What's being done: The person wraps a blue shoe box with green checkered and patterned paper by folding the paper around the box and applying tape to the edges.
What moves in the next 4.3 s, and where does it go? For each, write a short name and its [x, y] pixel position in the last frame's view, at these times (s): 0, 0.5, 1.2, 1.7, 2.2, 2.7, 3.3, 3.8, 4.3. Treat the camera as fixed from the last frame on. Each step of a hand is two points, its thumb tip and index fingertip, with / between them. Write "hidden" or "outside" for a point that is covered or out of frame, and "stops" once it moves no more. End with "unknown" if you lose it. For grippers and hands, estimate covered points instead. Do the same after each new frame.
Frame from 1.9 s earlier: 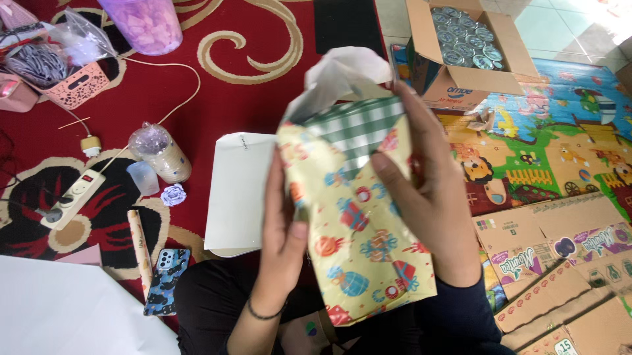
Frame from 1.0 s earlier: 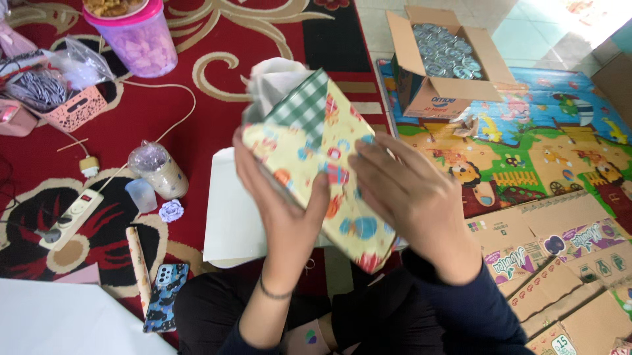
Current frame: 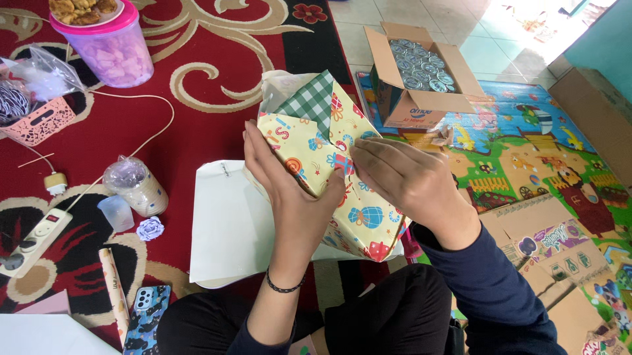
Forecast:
green checkered wrapped box: [326, 158] [321, 157] [319, 155] [320, 154] [320, 156] [311, 161] [300, 164] [301, 165] [300, 160]
yellow patterned wrapping paper: [334, 173] [329, 172] [328, 168] [329, 168] [328, 176] [323, 182] [318, 185] [320, 186] [321, 179]
left hand: [335, 176]/[249, 126] [332, 173]/[244, 125] [330, 169]/[242, 121] [332, 171]/[243, 124] [341, 182]/[246, 159] [343, 193]/[259, 182] [328, 192]/[314, 165] [328, 192]/[317, 165] [333, 188]/[312, 160]
right hand: [355, 164]/[353, 151] [352, 160]/[354, 149] [348, 154]/[353, 141] [359, 146]/[355, 146] [343, 167]/[349, 159] [345, 175]/[346, 175] [333, 179]/[334, 182] [333, 182]/[333, 183] [333, 187]/[334, 191]

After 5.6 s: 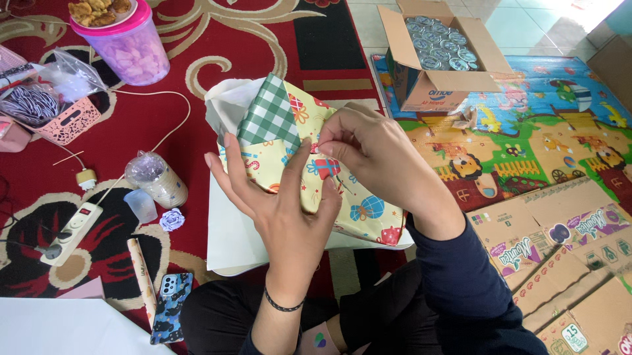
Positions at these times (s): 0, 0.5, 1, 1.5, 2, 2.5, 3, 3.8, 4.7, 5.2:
green checkered wrapped box: [296, 148] [286, 148] [279, 148] [280, 148] [284, 150] [279, 153] [264, 158] [250, 155] [252, 141] [251, 144]
yellow patterned wrapping paper: [316, 166] [306, 166] [299, 165] [297, 163] [302, 163] [300, 170] [286, 177] [275, 180] [276, 170] [277, 172]
left hand: [324, 177]/[311, 146] [308, 176]/[297, 144] [302, 176]/[272, 138] [301, 173]/[310, 172] [304, 172]/[316, 172] [307, 178]/[307, 183] [289, 184]/[280, 171] [255, 157]/[265, 140] [266, 147]/[261, 156] [246, 155]/[257, 156]
right hand: [325, 145]/[329, 148] [319, 142]/[319, 148] [315, 144]/[310, 138] [311, 155]/[313, 160] [311, 158]/[318, 163] [307, 164]/[313, 169] [304, 181]/[292, 180] [281, 170]/[278, 171] [278, 155]/[280, 158] [276, 155]/[276, 158]

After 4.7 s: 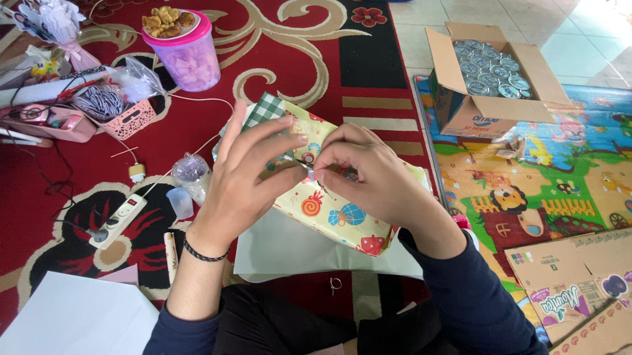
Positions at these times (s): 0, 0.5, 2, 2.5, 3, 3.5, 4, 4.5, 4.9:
green checkered wrapped box: [294, 158] [293, 160] [279, 148] [280, 156] [279, 153] [274, 158] [265, 148] [257, 171] [253, 191]
yellow patterned wrapping paper: [314, 187] [315, 189] [307, 183] [306, 172] [307, 166] [307, 168] [305, 166] [303, 189] [298, 210]
left hand: [307, 164]/[302, 173] [289, 171]/[298, 172] [286, 162]/[287, 152] [285, 155]/[286, 132] [285, 146]/[287, 128] [278, 151]/[284, 132] [289, 149]/[289, 131] [277, 180]/[248, 133] [250, 195]/[200, 147]
right hand: [317, 173]/[319, 176] [315, 173]/[315, 175] [299, 164]/[306, 158] [498, 205]/[497, 207] [440, 206]/[443, 209] [429, 202]/[436, 208] [432, 206]/[456, 201] [380, 205]/[403, 162] [362, 167]/[355, 174]

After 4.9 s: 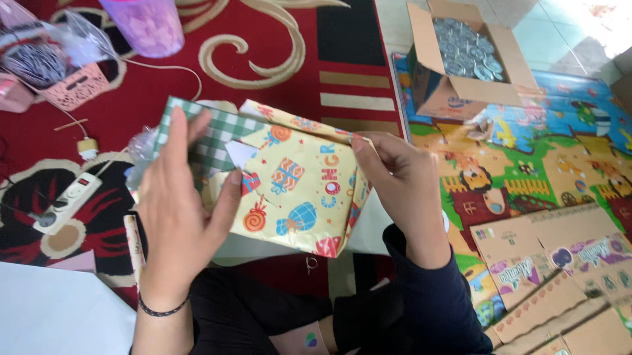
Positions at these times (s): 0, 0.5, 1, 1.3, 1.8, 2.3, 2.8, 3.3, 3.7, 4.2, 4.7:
green checkered wrapped box: [237, 166] [235, 193] [283, 243] [299, 202] [293, 185] stops
yellow patterned wrapping paper: [286, 187] [371, 201] [381, 238] [398, 187] [389, 178] [386, 186] [381, 181] stops
left hand: [236, 171]/[176, 112] [199, 243]/[147, 173] outside/[231, 335] [306, 287]/[262, 249] [281, 297]/[210, 246] [343, 247]/[336, 209] [346, 252]/[338, 220] [345, 245]/[336, 214] stops
right hand: [357, 141]/[348, 150] [470, 262]/[521, 245] [441, 274]/[425, 237] [428, 228]/[412, 213] [453, 215]/[469, 214] [359, 248]/[368, 222] [359, 242]/[357, 231] [348, 228]/[345, 228] [354, 222]/[354, 227] [352, 230]/[346, 224] [351, 225]/[355, 226]

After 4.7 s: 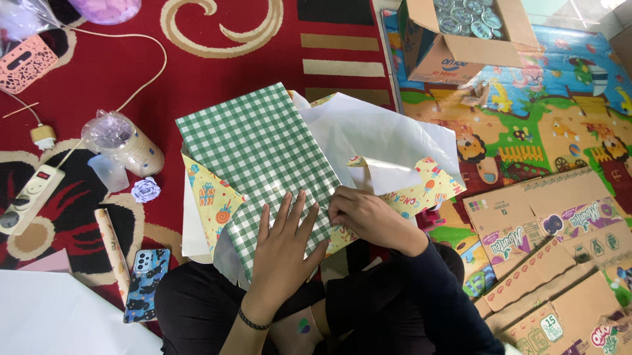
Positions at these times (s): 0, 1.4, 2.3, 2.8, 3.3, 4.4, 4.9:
left hand: [329, 239]/[317, 206] [339, 230]/[330, 231] [348, 232]/[339, 235] [339, 226]/[342, 212] [345, 220]/[340, 219] [342, 220]/[338, 216] [341, 218]/[337, 215]
right hand: [333, 219]/[338, 220] [357, 219]/[342, 206] [358, 228]/[351, 226] [359, 219]/[353, 204] [360, 215]/[351, 199] [343, 237]/[342, 228] [330, 243]/[341, 226]

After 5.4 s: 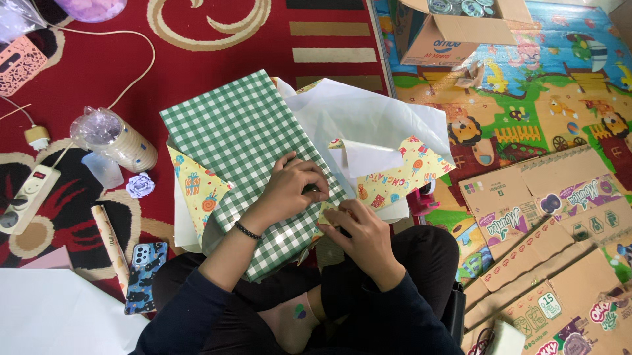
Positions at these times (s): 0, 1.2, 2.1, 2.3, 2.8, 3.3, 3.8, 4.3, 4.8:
yellow patterned wrapping paper: [353, 158] [355, 157] [370, 155] [370, 155] [344, 157] [350, 150] [342, 152] [353, 158] [339, 162]
left hand: [331, 198]/[325, 194] [325, 200]/[321, 194] [355, 239]/[355, 229] [356, 241]/[367, 218] [400, 174]/[442, 139] [391, 190]/[395, 151] [244, 220]/[245, 208] [220, 195]/[213, 173] [127, 227]/[87, 221]
right hand: [321, 224]/[326, 213] [321, 226]/[326, 221] [353, 231]/[356, 214] [366, 238]/[366, 222] [431, 205]/[435, 203] [394, 164]/[402, 160] [388, 170]/[389, 163] [430, 171]/[435, 163] [339, 253]/[336, 243]

